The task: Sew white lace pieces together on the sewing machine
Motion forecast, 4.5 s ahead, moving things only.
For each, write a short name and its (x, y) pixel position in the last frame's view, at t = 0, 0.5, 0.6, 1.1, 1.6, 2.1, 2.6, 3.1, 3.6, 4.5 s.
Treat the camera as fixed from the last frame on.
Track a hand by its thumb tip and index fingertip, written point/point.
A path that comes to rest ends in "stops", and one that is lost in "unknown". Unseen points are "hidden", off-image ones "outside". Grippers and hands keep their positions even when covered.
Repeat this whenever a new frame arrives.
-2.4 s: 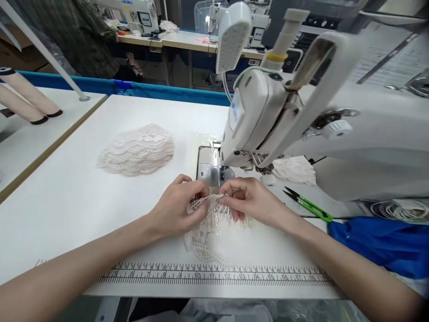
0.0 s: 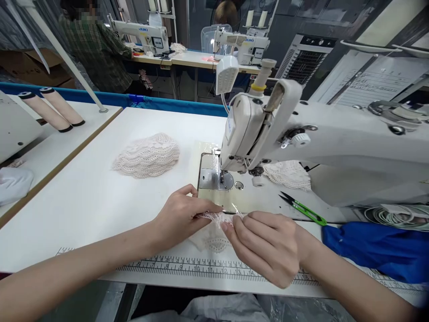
white lace piece: (216, 231) (225, 222) (227, 220) (226, 213) (229, 207) (230, 205) (230, 203) (228, 195) (227, 190) (225, 192)
left hand: (211, 211)/(222, 213) (218, 203)/(218, 191) (217, 201)/(222, 193) (221, 203)/(229, 194) (224, 203)/(225, 190) (225, 202)/(226, 187) (225, 201)/(225, 188) (222, 204)/(224, 193) (218, 194)/(215, 198) (218, 205)/(226, 202)
right hand: (232, 236)/(227, 246) (225, 193)/(221, 195) (225, 191)/(221, 194) (234, 193)/(227, 187) (232, 189)/(230, 180) (233, 187)/(229, 180) (234, 189)/(229, 180) (239, 191)/(238, 192) (239, 197)/(237, 203) (238, 202)/(230, 206)

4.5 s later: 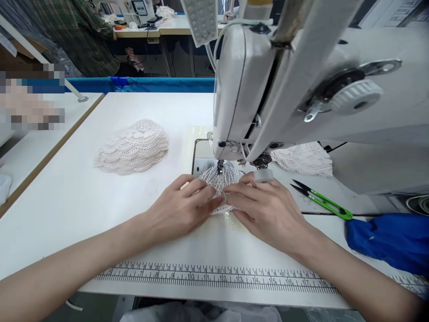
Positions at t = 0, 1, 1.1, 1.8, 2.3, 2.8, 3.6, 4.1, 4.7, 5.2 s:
white lace piece: (222, 186) (224, 181) (223, 182) (224, 176) (220, 175) (218, 170) (215, 163) (213, 161) (214, 157) (217, 190)
left hand: (212, 203)/(223, 198) (213, 187)/(223, 180) (214, 186)/(222, 178) (216, 178)/(215, 187) (219, 201)/(223, 186) (217, 191)/(221, 178) (215, 192)/(219, 179) (218, 192)/(222, 177) (218, 189)/(221, 173) (208, 178)/(206, 176)
right hand: (238, 198)/(228, 203) (238, 184)/(227, 184) (237, 183)/(227, 181) (231, 177)/(224, 176) (232, 191)/(224, 191) (234, 182)/(224, 181) (230, 187)/(226, 179) (229, 184)/(226, 177) (227, 182)/(225, 173) (243, 182)/(227, 183)

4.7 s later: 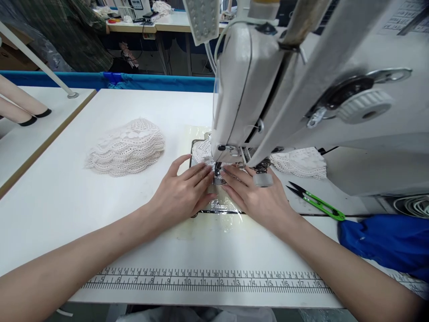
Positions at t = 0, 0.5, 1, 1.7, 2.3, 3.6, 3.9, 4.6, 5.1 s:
white lace piece: (212, 159) (215, 193) (221, 200) (220, 198) (220, 190) (217, 187) (217, 186) (215, 174) (212, 169)
left hand: (216, 192)/(218, 175) (206, 181)/(203, 179) (219, 202)/(220, 181) (218, 204)/(220, 183) (216, 214)/(216, 204) (210, 200)/(219, 188) (206, 195)/(219, 186) (209, 192)/(218, 184) (212, 194)/(216, 183)
right hand: (225, 184)/(223, 175) (241, 185)/(225, 185) (229, 189)/(224, 189) (226, 188)/(224, 177) (229, 197)/(224, 193) (235, 195)/(221, 194) (238, 191)/(221, 190) (231, 191)/(221, 188) (229, 190)/(220, 184)

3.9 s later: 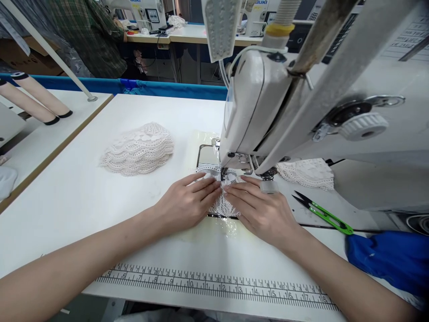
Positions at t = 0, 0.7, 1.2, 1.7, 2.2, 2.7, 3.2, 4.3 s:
white lace piece: (223, 191) (222, 179) (219, 174) (218, 172) (212, 160) (210, 159) (195, 198) (227, 236)
left hand: (212, 199)/(225, 191) (215, 196)/(224, 189) (217, 198)/(222, 188) (217, 200)/(221, 187) (218, 191)/(220, 176) (213, 190)/(214, 179) (200, 174)/(193, 167) (215, 205)/(216, 208)
right hand: (243, 197)/(226, 195) (236, 197)/(226, 193) (234, 195)/(226, 189) (230, 198)/(227, 193) (229, 194)/(227, 183) (239, 192)/(232, 193) (215, 226)/(204, 213) (230, 205)/(226, 200)

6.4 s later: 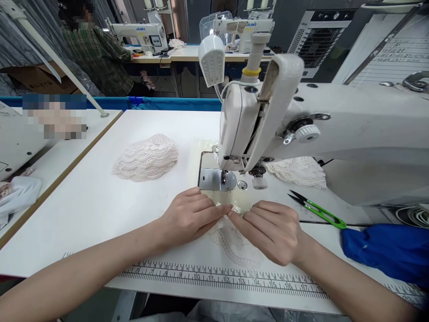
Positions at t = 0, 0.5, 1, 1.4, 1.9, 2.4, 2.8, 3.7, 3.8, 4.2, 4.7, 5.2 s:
white lace piece: (231, 240) (231, 238) (232, 247) (237, 238) (241, 224) (234, 213) (235, 209) (235, 202) (235, 201) (236, 191) (233, 183) (234, 184)
left hand: (223, 211)/(230, 206) (219, 208)/(223, 207) (228, 228)/(229, 233) (224, 208)/(222, 204) (222, 212)/(225, 202) (222, 206)/(227, 195) (225, 205)/(227, 190) (226, 202)/(227, 185) (227, 202)/(226, 186) (217, 201)/(229, 191) (223, 180)/(226, 187) (225, 210)/(226, 196)
right hand: (237, 216)/(232, 219) (239, 216)/(229, 215) (245, 231)/(240, 237) (230, 199)/(226, 201) (235, 186)/(234, 183) (231, 194)/(231, 185) (233, 190)/(232, 180) (235, 187)/(232, 178) (236, 187)/(233, 179) (236, 198)/(233, 194) (240, 189)/(240, 192) (236, 201)/(230, 201)

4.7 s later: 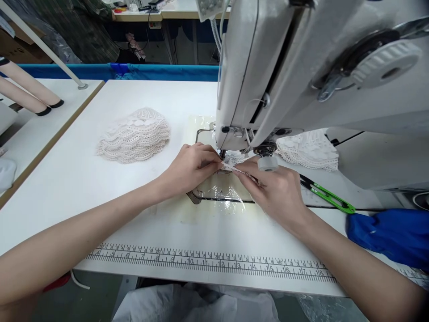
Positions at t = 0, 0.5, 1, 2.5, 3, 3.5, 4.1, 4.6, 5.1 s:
white lace piece: (232, 165) (233, 166) (234, 164) (233, 160) (233, 160) (232, 184) (208, 158) stops
left hand: (220, 161)/(225, 169) (222, 195)/(223, 179) (222, 190)/(224, 174) (219, 176)/(220, 164) (219, 175)/(221, 165) (220, 189)/(217, 178) (214, 175)/(223, 163) (223, 194)/(225, 174) (222, 194)/(224, 172)
right hand: (241, 171)/(240, 174) (235, 184)/(228, 184) (237, 180)/(227, 178) (228, 178)/(226, 166) (236, 171)/(230, 164) (258, 165)/(243, 169) (242, 184)/(222, 178) (247, 182)/(227, 179) (244, 180)/(228, 178)

